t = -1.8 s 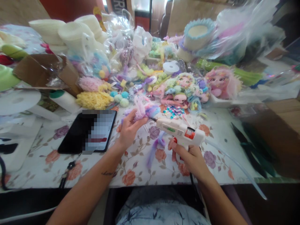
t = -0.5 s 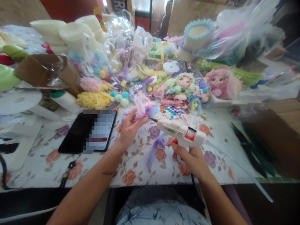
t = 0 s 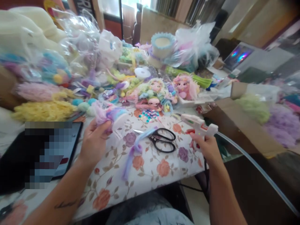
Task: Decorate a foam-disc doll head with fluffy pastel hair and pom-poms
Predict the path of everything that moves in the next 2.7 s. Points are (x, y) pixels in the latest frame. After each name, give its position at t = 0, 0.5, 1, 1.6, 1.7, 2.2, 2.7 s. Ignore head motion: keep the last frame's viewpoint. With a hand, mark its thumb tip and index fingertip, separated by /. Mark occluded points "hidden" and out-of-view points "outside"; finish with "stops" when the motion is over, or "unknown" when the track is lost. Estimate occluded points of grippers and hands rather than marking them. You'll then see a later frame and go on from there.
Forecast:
doll head with fluffy pink-purple hair: (112, 117) (112, 116) (122, 120) (123, 125) stops
white hot glue gun: (199, 127) (197, 121) (194, 124) stops
left hand: (113, 121)/(111, 119) (114, 121)/(112, 121) (122, 127)/(121, 122) (128, 130)/(126, 124) (128, 131)/(126, 124) (126, 131)/(125, 126) (124, 132)/(124, 121)
right hand: (190, 133)/(187, 135) (193, 128)/(193, 130) (135, 127)/(135, 112) (130, 127)/(127, 118) stops

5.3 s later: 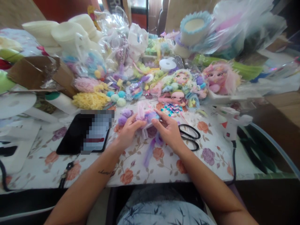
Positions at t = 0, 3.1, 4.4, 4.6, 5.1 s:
left hand: (146, 121)/(148, 116) (143, 123)/(143, 120) unknown
right hand: (151, 120)/(151, 109) (147, 127)/(149, 111) stops

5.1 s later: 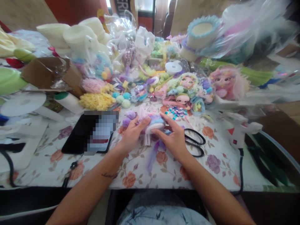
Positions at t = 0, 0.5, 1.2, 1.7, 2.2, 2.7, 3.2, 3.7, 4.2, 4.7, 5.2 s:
doll head with fluffy pink-purple hair: (152, 122) (152, 120) (153, 120) (153, 120) (152, 119) (147, 118) (152, 122) (148, 119) (147, 117) stops
left hand: (149, 117)/(152, 117) (153, 124)/(153, 119) (153, 120)/(155, 119) (153, 123)/(153, 121) (152, 127)/(152, 120) (156, 131)/(153, 117) (158, 136)/(155, 121) (155, 134)/(152, 122) (154, 129)/(149, 117) (152, 130)/(150, 117) (151, 129)/(150, 117)
right hand: (152, 130)/(158, 114) (153, 129)/(158, 114) (154, 127)/(159, 114) (153, 128)/(159, 114) (153, 129)/(160, 113) (165, 136)/(170, 114) (157, 135)/(164, 110) (163, 136)/(159, 119) (159, 132)/(158, 115) (155, 134)/(154, 116) (156, 131)/(156, 114)

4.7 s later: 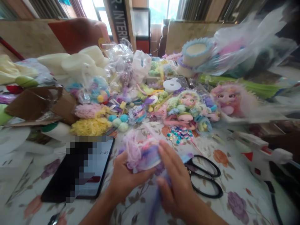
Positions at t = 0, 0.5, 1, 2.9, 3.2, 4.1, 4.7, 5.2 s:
doll head with fluffy pink-purple hair: (144, 151) (144, 150) (146, 154) (153, 156) (162, 162) (163, 165) (167, 179) (165, 175)
right hand: (158, 176)/(156, 150) (159, 171)/(157, 146) (149, 212)/(145, 172) (181, 167)/(182, 147) (167, 191)/(174, 149) (169, 179)/(172, 164) (169, 191)/(175, 176) (170, 185)/(174, 179)

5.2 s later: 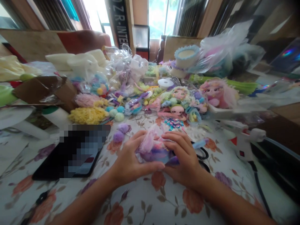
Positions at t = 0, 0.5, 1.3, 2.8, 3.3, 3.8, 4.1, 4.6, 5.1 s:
doll head with fluffy pink-purple hair: (154, 147) (159, 140) (160, 160) (160, 135) (170, 127) (165, 133) (169, 132) (171, 128) (156, 136)
right hand: (159, 159)/(161, 147) (163, 155)/(169, 140) (166, 143)/(156, 149) (165, 139)/(164, 131) (176, 129)/(175, 127) (165, 138)/(165, 130) (170, 133)/(167, 128) (175, 130)/(173, 127) (161, 147)/(158, 135)

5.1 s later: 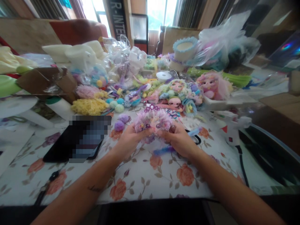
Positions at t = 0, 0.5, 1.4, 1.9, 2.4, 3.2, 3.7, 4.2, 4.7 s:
doll head with fluffy pink-purple hair: (153, 122) (143, 117) (148, 120) (141, 112) (148, 119) (148, 118) (148, 118) (146, 117) (130, 106)
left hand: (154, 128)/(155, 123) (145, 119)/(147, 114) (151, 123)/(151, 118) (130, 112)/(134, 106) (152, 124)/(150, 117) unknown
right hand: (158, 130)/(155, 122) (163, 129)/(165, 128) (164, 123)/(166, 125) (159, 143)/(166, 144) (162, 122)/(167, 123) (170, 117)/(173, 120) (162, 120)/(162, 132) (154, 130)/(159, 146) (157, 134)/(158, 141)

